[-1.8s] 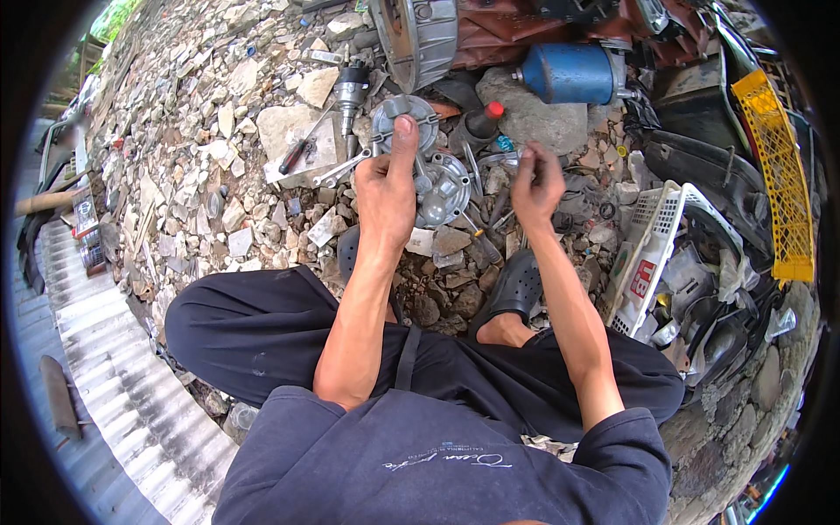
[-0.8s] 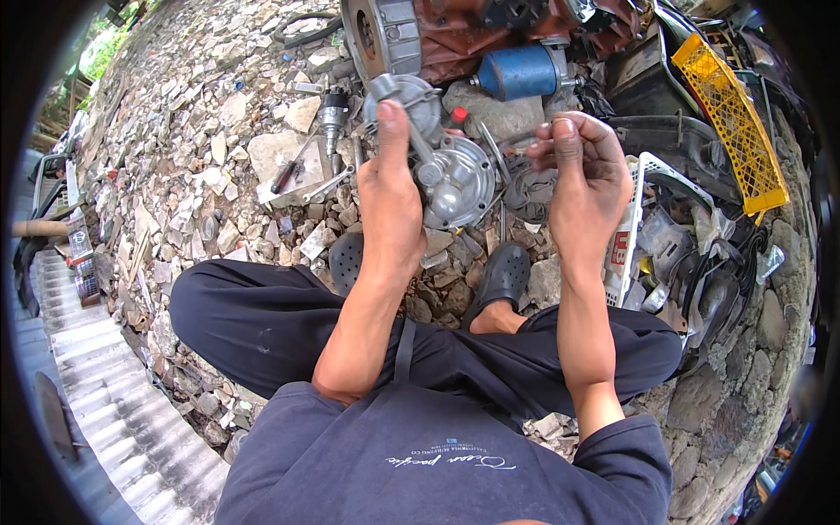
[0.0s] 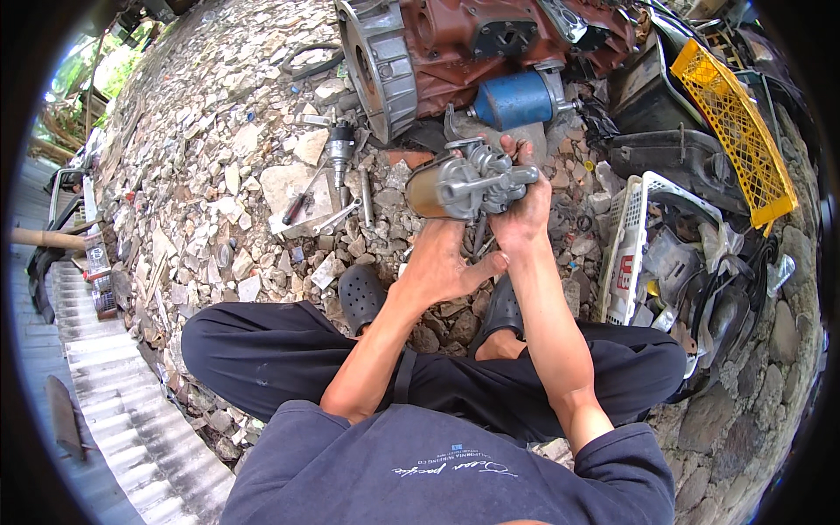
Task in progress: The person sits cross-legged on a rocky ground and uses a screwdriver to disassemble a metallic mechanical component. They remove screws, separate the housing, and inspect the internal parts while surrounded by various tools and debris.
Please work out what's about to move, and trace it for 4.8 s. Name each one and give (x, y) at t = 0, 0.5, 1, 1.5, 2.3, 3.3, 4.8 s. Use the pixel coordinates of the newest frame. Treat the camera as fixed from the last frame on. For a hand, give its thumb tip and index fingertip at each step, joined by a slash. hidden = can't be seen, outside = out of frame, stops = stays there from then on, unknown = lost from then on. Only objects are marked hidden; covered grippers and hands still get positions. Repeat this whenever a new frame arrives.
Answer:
metal fuel pump with amber bowl: (470, 184) (459, 188) (444, 223) (466, 206) (474, 225) (480, 228) (472, 234)
small metal screw: hidden hidden hidden hidden (530, 167) hidden (500, 181)
left hand: (505, 261)/(473, 192) (444, 240)/(431, 179) (435, 167)/(416, 175) (428, 164)/(450, 175) (456, 168)/(460, 184) (486, 203)/(440, 177) (462, 184)/(432, 187)
right hand: (526, 149)/(511, 147) (493, 161)/(484, 160) (459, 159)/(454, 160) (517, 158)/(512, 159) (541, 157)/(534, 155) (513, 172)/(503, 176) (510, 187)/(505, 173)

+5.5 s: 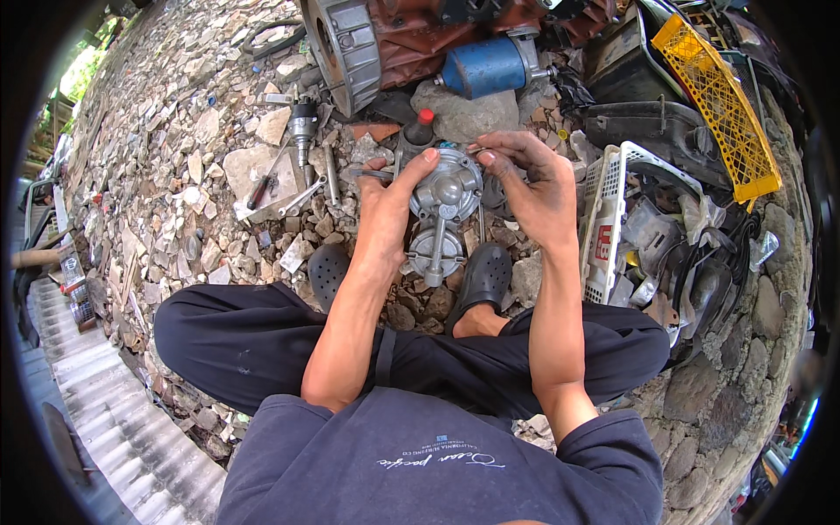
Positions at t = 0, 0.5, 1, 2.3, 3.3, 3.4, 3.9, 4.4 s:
metal fuel pump with amber bowl: (442, 205) (440, 207) (436, 201) (411, 176) (413, 176) (411, 176) (420, 182) (425, 204)
left hand: (431, 152)/(393, 157) (430, 153)/(389, 157) (428, 155)/(369, 149) (446, 182)/(386, 145) (451, 184)/(389, 175) (456, 186)/(400, 194) (486, 220)/(459, 221) (495, 242)/(494, 258)
right hand: (486, 155)/(480, 140) (485, 167)/(474, 149) (489, 175)/(471, 155) (460, 153)/(457, 141) (461, 157)/(459, 146) (464, 156)/(457, 148) (471, 161)/(456, 151) (476, 157)/(461, 161)

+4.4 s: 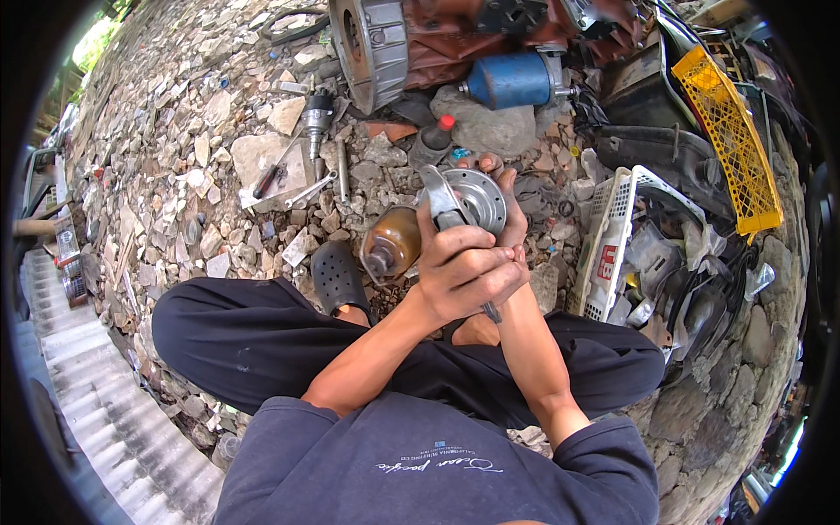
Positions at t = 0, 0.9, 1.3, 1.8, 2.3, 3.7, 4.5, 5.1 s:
left hand: (514, 258)/(515, 275) (514, 258)/(511, 279) (503, 242)/(441, 227) (480, 240)/(365, 181) (491, 252)/(385, 215) (505, 265)/(476, 276) (503, 262)/(461, 263) (505, 258)/(460, 257)
right hand: (503, 171)/(487, 174) (508, 176)/(483, 176) (489, 179)/(475, 170) (474, 179)/(475, 168) (485, 175)/(470, 170) (499, 179)/(483, 170) stops

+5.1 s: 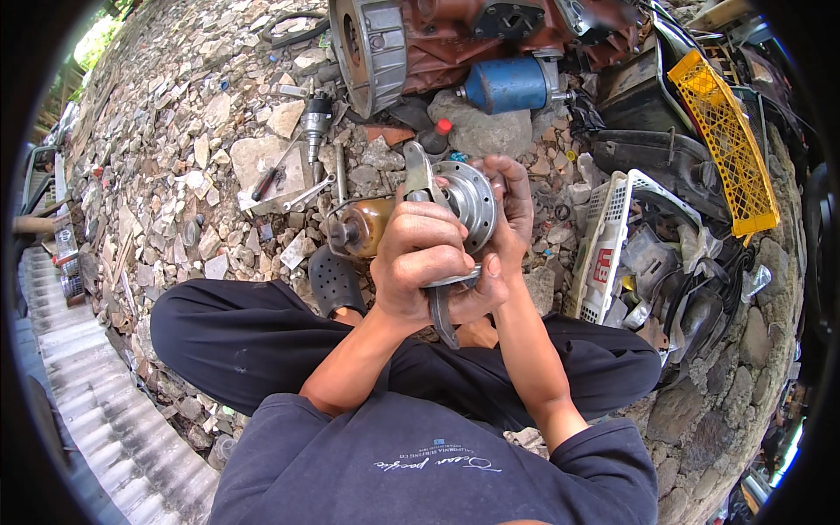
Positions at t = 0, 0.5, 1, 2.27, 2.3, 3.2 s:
metal fuel pump with amber bowl: (433, 217) (430, 211) (424, 212) (448, 188) (448, 186) (509, 174)
left hand: (499, 258)/(454, 256) (492, 242)/(475, 236) (490, 230)/(500, 220) (459, 195)/(435, 195) (459, 194)/(435, 194) (532, 190)/(508, 183)
right hand: (491, 184)/(480, 171) (485, 179)/(471, 171) (470, 179)/(454, 171) (477, 161)/(467, 161) (477, 161)/(468, 160) (546, 151)/(536, 153)

